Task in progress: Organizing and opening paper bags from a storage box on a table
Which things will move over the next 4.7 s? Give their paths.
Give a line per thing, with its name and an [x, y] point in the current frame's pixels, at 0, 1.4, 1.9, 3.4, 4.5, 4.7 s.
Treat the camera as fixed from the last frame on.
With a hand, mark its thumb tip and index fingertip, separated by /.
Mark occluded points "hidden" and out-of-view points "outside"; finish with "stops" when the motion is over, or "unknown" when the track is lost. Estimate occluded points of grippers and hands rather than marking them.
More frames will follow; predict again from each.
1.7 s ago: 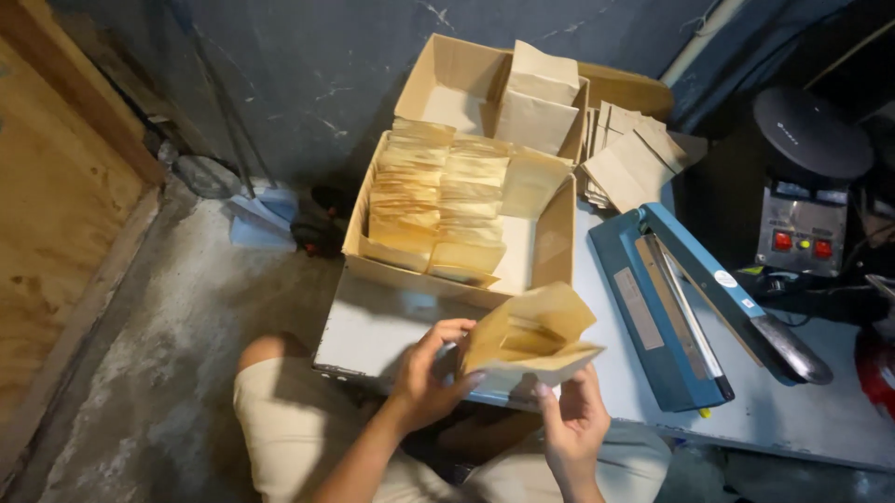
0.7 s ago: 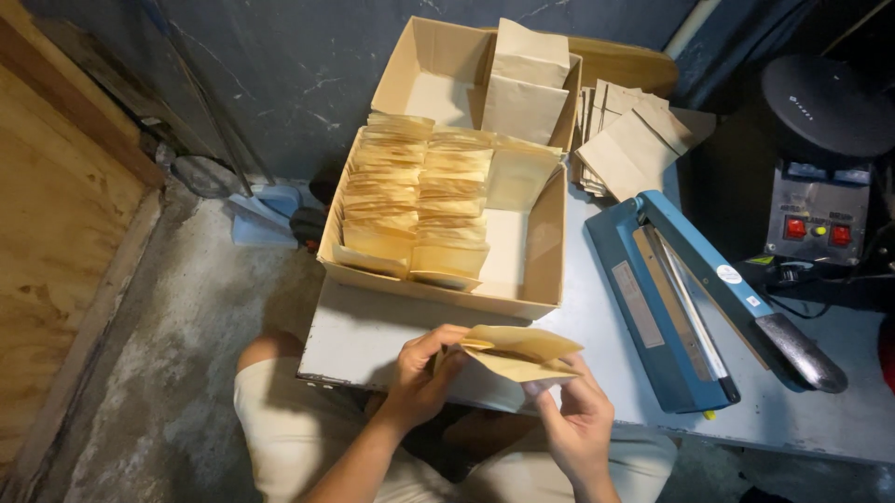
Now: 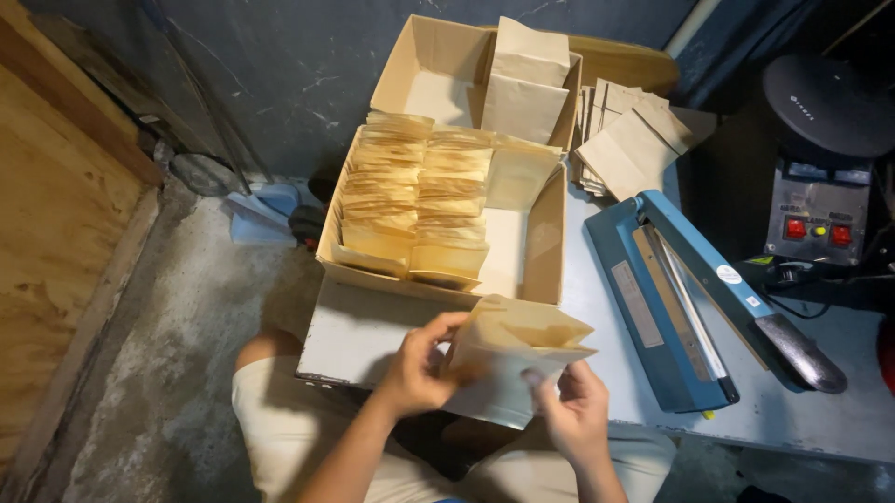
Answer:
filled brown paper bag: [515, 358] [512, 369] [511, 373] [494, 383] stops
left hand: [478, 370]/[478, 329] [475, 386]/[471, 353] [471, 387]/[464, 351] [435, 368]/[469, 380] [454, 382]/[449, 388] [472, 371]/[435, 369]
right hand: [534, 376]/[536, 355] [593, 431]/[609, 416] [529, 455]/[528, 451] [561, 389]/[514, 386] [533, 397]/[515, 386] [532, 386]/[538, 389]

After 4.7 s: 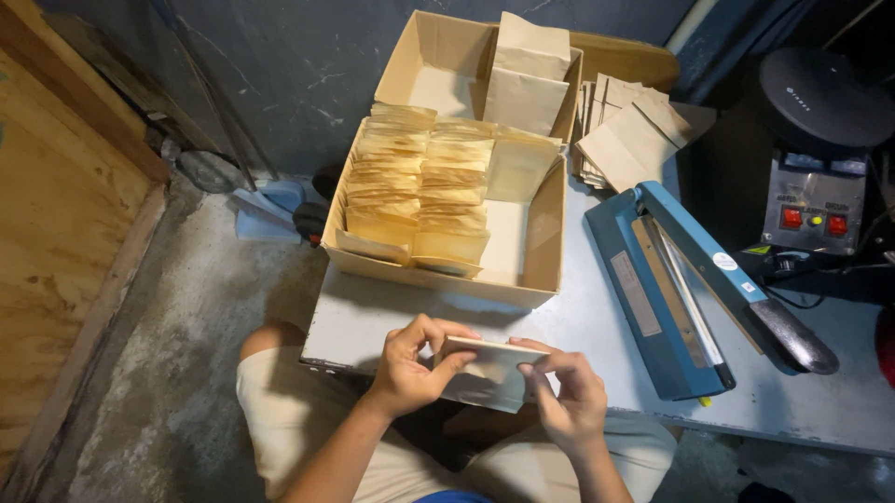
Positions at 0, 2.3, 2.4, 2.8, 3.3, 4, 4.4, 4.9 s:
filled brown paper bag: [489, 373] [445, 3] [440, 46] [450, 73] [485, 48] [465, 43] stops
empty brown paper bag: [631, 142] [631, 142] [631, 142] [631, 142] [631, 142] [641, 136] [653, 122] [674, 147]
left hand: [472, 355]/[436, 353] outside [428, 15]/[426, 17] [441, 50]/[451, 42] [485, 45]/[508, 3] [612, 156]/[610, 155] [613, 129]/[611, 129] [606, 166]/[602, 168]

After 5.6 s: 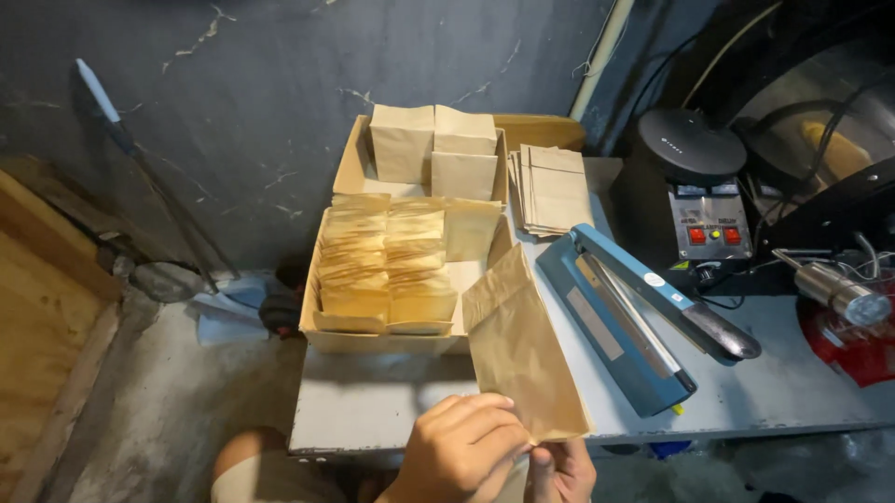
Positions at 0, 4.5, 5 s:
empty brown paper bag: [524, 349] [507, 481] [503, 487]
left hand: [528, 437]/[521, 440] [477, 444]/[475, 397] [468, 430]/[479, 399]

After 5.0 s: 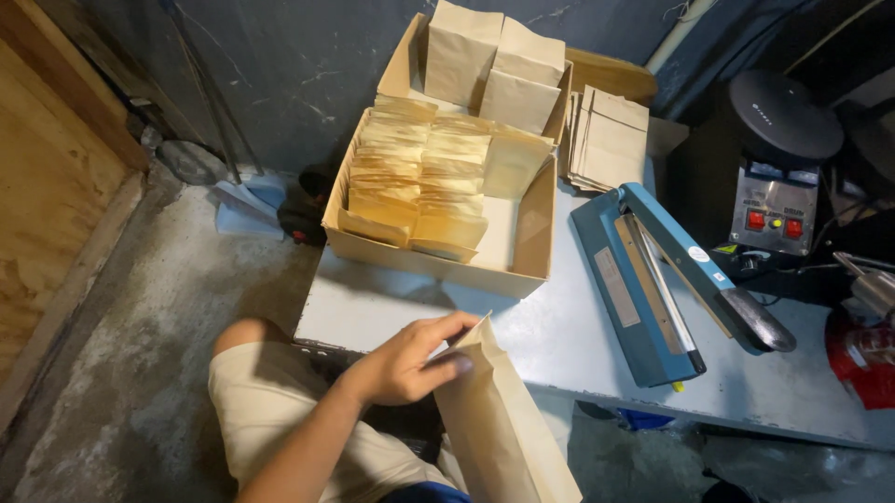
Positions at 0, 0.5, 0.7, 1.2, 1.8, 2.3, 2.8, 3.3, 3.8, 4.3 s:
empty brown paper bag: [501, 419] [501, 385] [499, 383] [523, 383] [535, 382] [505, 412] [498, 424] [499, 422] [517, 391] [444, 341]
left hand: [476, 360]/[491, 334] [442, 336]/[446, 307] [440, 342]/[434, 308] [386, 357]/[458, 289] [452, 331]/[451, 333] [442, 322]/[481, 301] [460, 354]/[480, 346] [446, 358]/[438, 362] [423, 324]/[455, 294] [403, 359]/[391, 329]

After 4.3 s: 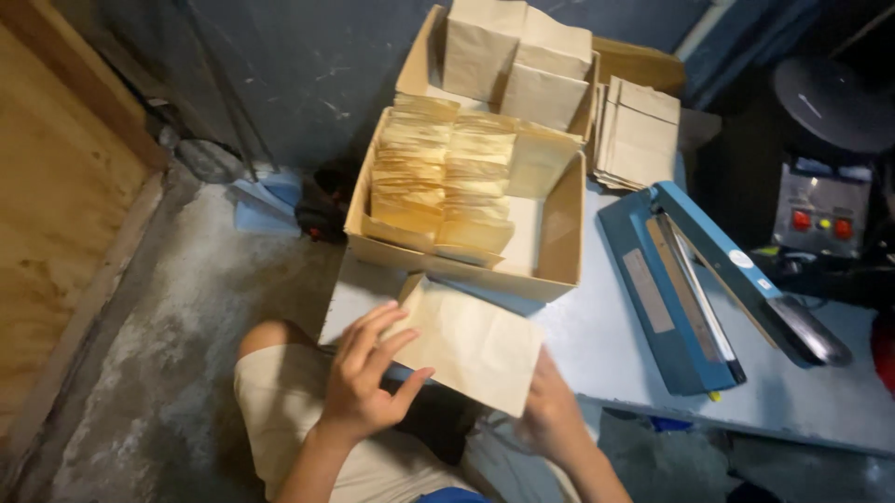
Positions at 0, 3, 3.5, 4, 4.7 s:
empty brown paper bag: [468, 344] [443, 310] stops
right hand: [532, 396]/[503, 378] [561, 353]/[572, 334] [566, 203]/[576, 178] [549, 157]/[549, 125] [584, 152]/[578, 147]

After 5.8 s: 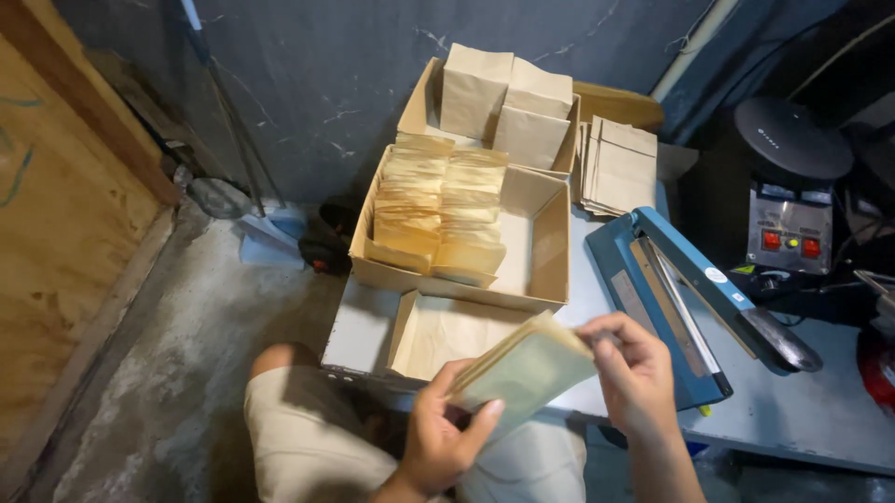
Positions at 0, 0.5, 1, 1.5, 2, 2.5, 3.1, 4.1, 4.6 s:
bunch of yellowish paper sachets: [523, 374] [439, 378] [468, 334] [535, 351] [529, 360] [530, 377] [555, 391] [569, 458] [584, 466]
single yellowish paper sachet: [467, 264] [464, 258] [546, 339] [556, 362] [548, 371] hidden hidden hidden hidden
left hand: [499, 402]/[493, 368] [423, 411]/[420, 390] [458, 370]/[451, 348] [518, 398]/[518, 359] [511, 385]/[486, 356] [484, 376]/[474, 358] [496, 382]/[489, 358] [571, 424]/[537, 407] [602, 445]/[561, 410]
right hand: [600, 341]/[583, 333] [479, 266]/[478, 265] [581, 322]/[583, 318] [564, 345]/[586, 330] [542, 370]/[547, 344] [523, 393]/[542, 370] [572, 378]/[584, 374] [539, 486]/[557, 454] [548, 476]/[563, 446]

